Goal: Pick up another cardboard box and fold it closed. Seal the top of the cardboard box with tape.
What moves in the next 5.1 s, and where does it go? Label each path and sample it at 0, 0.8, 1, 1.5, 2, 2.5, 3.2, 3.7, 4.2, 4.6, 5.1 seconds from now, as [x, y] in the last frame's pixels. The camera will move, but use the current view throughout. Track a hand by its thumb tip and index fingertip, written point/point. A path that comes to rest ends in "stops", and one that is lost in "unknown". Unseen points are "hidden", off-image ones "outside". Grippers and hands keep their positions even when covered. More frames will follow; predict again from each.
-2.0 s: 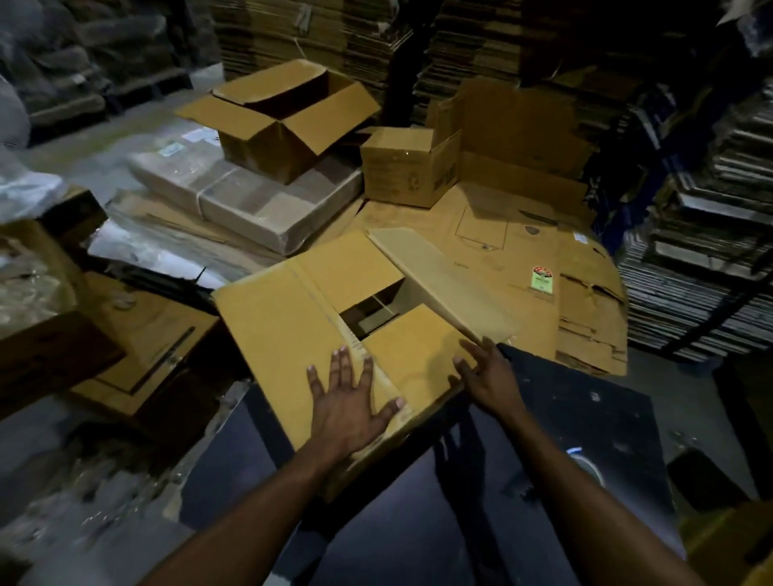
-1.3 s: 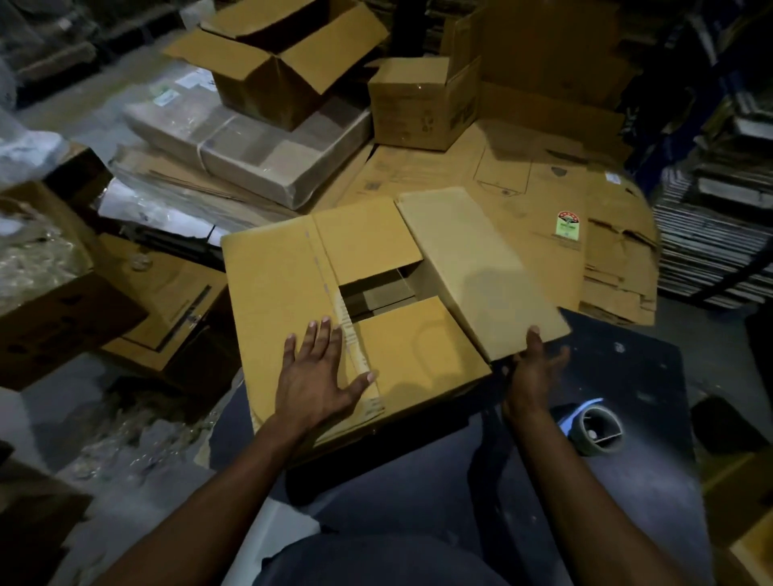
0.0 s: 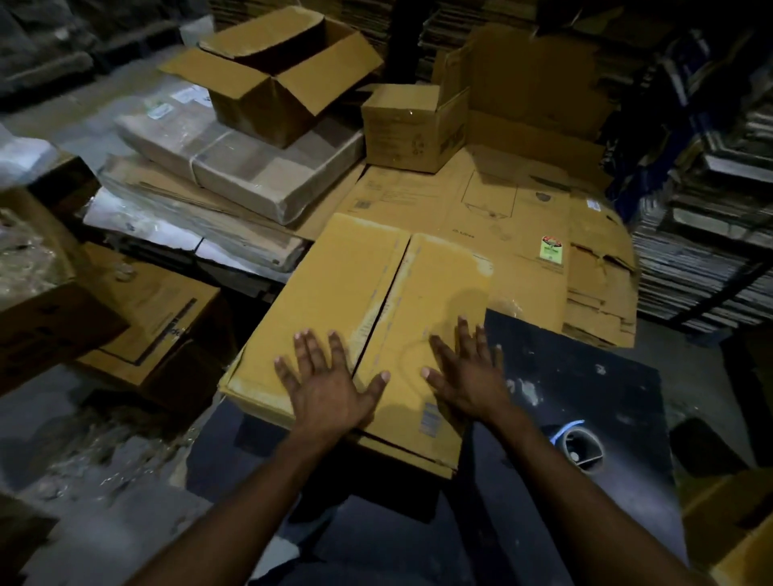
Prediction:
yellow-brown cardboard box: [368, 338] [375, 336] [379, 328] [382, 330] [453, 397] [459, 407] stops
blue tape dispenser with tape roll: [579, 447] [579, 447] [579, 447] [589, 452] [651, 420] [485, 393] [308, 375] [306, 362] [293, 368] [247, 377] [266, 373]
left hand: [384, 365]/[331, 327] [424, 359]/[364, 320] [423, 361]/[361, 322] [421, 368]/[367, 325] [458, 457]/[441, 376] [400, 340]/[429, 367] [339, 344]/[343, 356] [315, 345]/[318, 359] [324, 365]/[326, 379] [339, 370]/[323, 386] [368, 401]/[344, 352]
right hand: [427, 364]/[437, 330] [421, 391]/[420, 386] [554, 409]/[531, 381] [554, 429]/[554, 423] [555, 381]/[562, 367] [486, 387]/[486, 341] [400, 395]/[384, 347] [420, 387]/[396, 355] [399, 381]/[379, 360] [380, 386]/[384, 374] [386, 380]/[371, 366]

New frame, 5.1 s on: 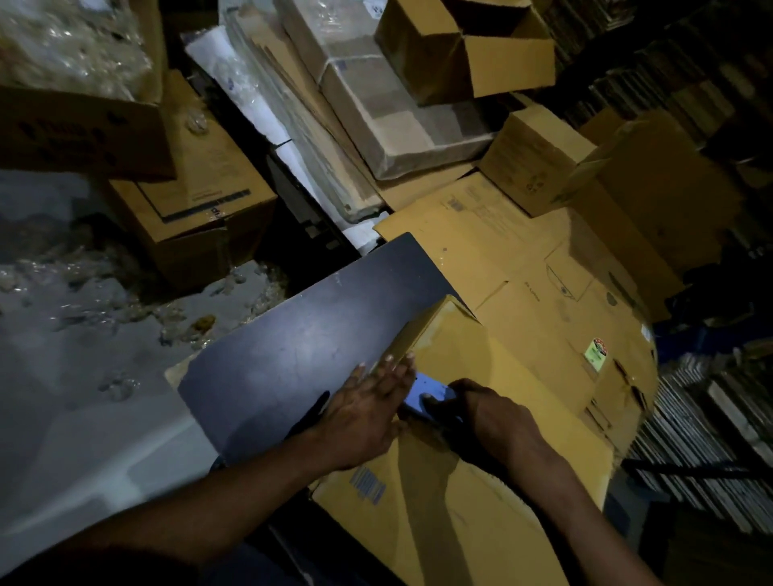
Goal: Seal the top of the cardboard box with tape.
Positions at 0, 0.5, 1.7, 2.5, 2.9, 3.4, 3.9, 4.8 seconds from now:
yellow-brown cardboard box: [465, 459] [465, 459] [433, 456] [429, 459] [424, 451] [420, 449] [412, 434] [411, 431]
blue tape dispenser with tape roll: [430, 399] [434, 404] [473, 468] [477, 476] [481, 480] [521, 534] [518, 526] outside
left hand: [404, 417]/[410, 359] [399, 401]/[411, 356] [394, 436]/[412, 361] [396, 465]/[425, 385] [437, 512]/[459, 425] [436, 513]/[459, 426] [476, 574]/[498, 484] outside/[537, 520]
right hand: [439, 413]/[427, 387] [441, 414]/[441, 395] [477, 468]/[498, 469] [484, 470]/[498, 471] [485, 481]/[503, 483] [529, 533]/[547, 535] [519, 520]/[529, 519] outside

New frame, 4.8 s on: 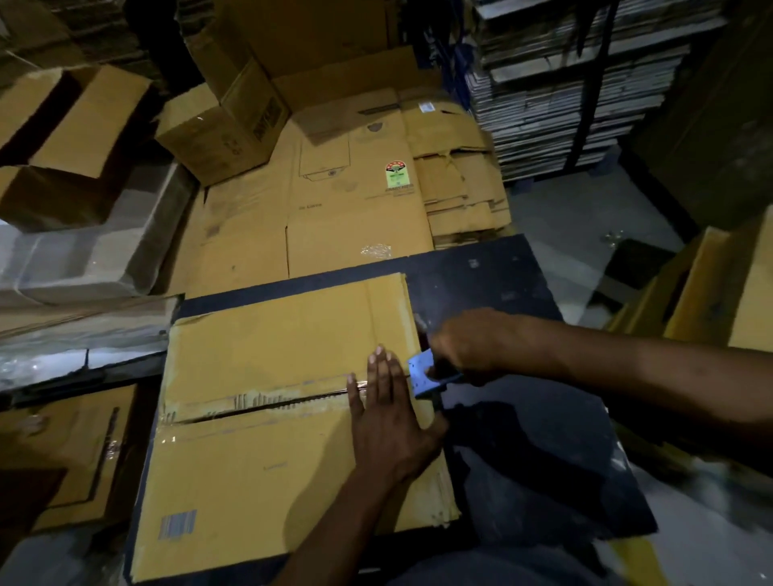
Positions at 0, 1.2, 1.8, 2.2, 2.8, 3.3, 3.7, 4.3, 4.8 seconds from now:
yellow-brown cardboard box: [294, 411] [312, 404] [307, 352] [318, 349] [307, 347] [307, 344] [279, 335] [261, 341] [293, 318]
blue tape dispenser with tape roll: [429, 372] [484, 442] [485, 370] [492, 372] stops
left hand: [443, 401]/[391, 353] [437, 415]/[411, 358] [408, 343]/[398, 307] unknown
right hand: [456, 360]/[450, 358] [477, 420]/[478, 412] [486, 351]/[487, 341] [427, 348]/[425, 336] [402, 338]/[419, 307] [259, 332]/[262, 303] [167, 367]/[180, 334] [180, 377]/[176, 350] [294, 309]/[312, 277]

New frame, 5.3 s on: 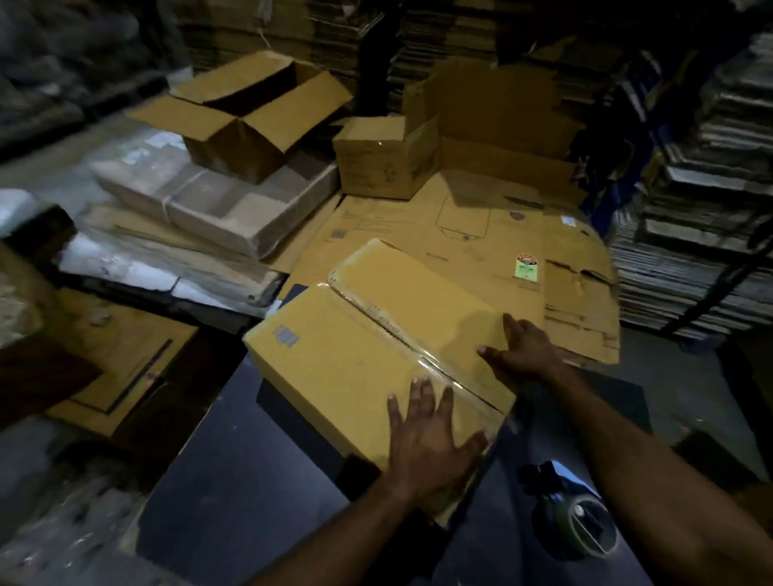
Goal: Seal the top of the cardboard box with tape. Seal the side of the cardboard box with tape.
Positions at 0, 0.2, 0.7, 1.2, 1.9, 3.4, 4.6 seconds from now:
yellow-brown cardboard box: [380, 356] [392, 360] [428, 352] [430, 367] [435, 358] [435, 358] [424, 354]
blue tape dispenser with tape roll: [580, 516] [580, 516] [580, 516] [583, 531] [505, 515] [388, 470] [423, 467]
left hand: [491, 425]/[446, 376] [492, 474]/[457, 399] [450, 453]/[448, 410] [477, 473]/[471, 433] [455, 467]/[476, 480] [327, 450]/[323, 470] [323, 464]/[341, 429]
right hand: [479, 341]/[508, 312] [487, 368]/[524, 338] [588, 433]/[588, 415] [601, 524]/[600, 515] [522, 539]/[507, 479] [401, 470]/[386, 452] [428, 460]/[434, 442]

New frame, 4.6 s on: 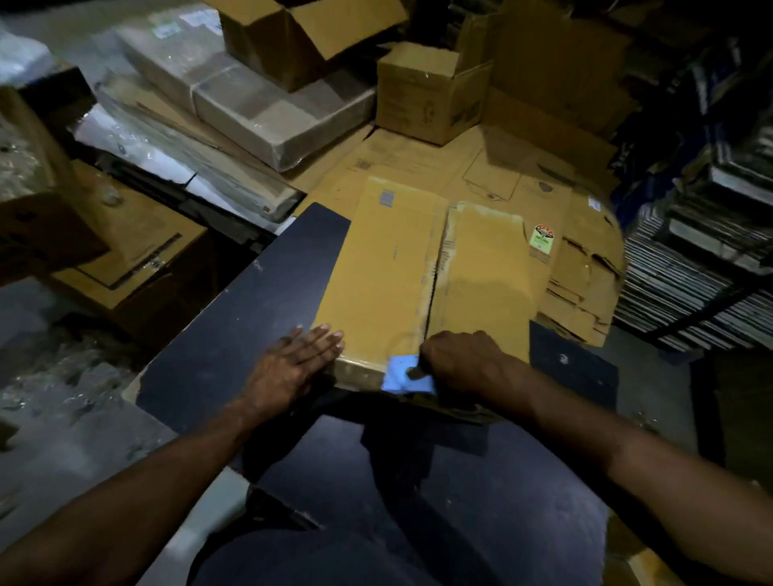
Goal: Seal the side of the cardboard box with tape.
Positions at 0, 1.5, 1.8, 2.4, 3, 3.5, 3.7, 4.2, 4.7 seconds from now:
yellow-brown cardboard box: [429, 290] [404, 285] [401, 281] [403, 283] [405, 284] [414, 289] [417, 291] [427, 299] [431, 301]
blue tape dispenser with tape roll: [411, 377] [493, 411] [502, 416] [543, 440] [562, 438] [506, 432] [493, 430] [503, 455] [519, 438]
left hand: [317, 362]/[340, 335] [365, 368]/[399, 348] [420, 396]/[442, 367] [413, 391]/[443, 372] [411, 389]/[441, 371] [432, 402]/[445, 373] [418, 410]/[446, 375] [439, 426]/[456, 377] [448, 429]/[457, 379]
right hand: [417, 372]/[424, 360] [526, 415]/[505, 392] [529, 412]/[521, 400] [558, 444]/[542, 411] [593, 463]/[568, 416] [537, 448]/[511, 417] [528, 440]/[527, 421] [516, 458]/[507, 447] [485, 446]/[505, 389]

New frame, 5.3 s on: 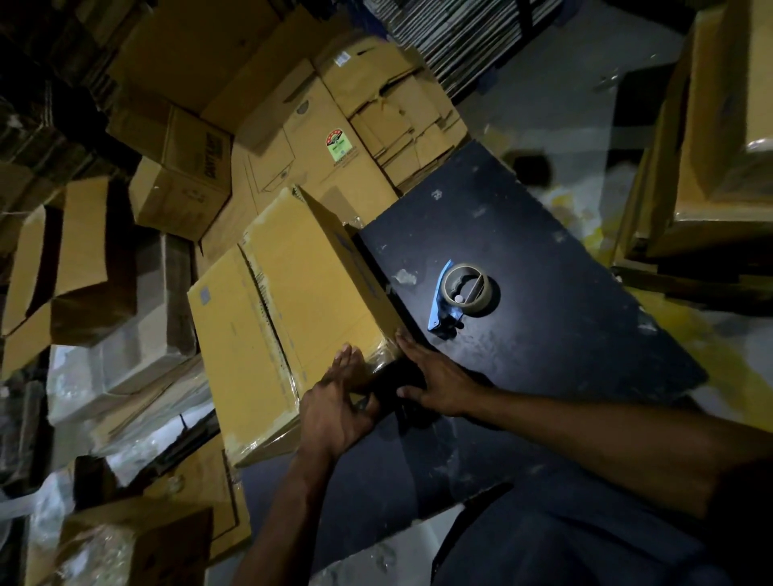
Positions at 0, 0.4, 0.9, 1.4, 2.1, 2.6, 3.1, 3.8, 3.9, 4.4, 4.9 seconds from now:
yellow-brown cardboard box: [290, 324] [281, 348] [270, 394] [272, 388] [279, 386] [277, 380] [278, 379] [257, 363] [258, 362] [258, 366] [256, 371]
left hand: [377, 389]/[359, 341] [369, 408]/[357, 355] [331, 303]/[334, 279] [328, 303]/[336, 284] [328, 303]/[337, 283] [327, 296]/[339, 283] [326, 287]/[337, 273] [344, 411]/[324, 356] [355, 418]/[327, 355] [342, 419]/[326, 355] [345, 411]/[326, 359]
right hand: [400, 382]/[400, 325] [406, 347]/[382, 310] [371, 302]/[363, 263] [365, 347]/[356, 301] [350, 299]/[353, 291] [340, 308]/[352, 279] [327, 354]/[354, 315] [329, 342]/[345, 311] [340, 346]/[356, 312] [346, 367]/[363, 322] [343, 389]/[355, 355]

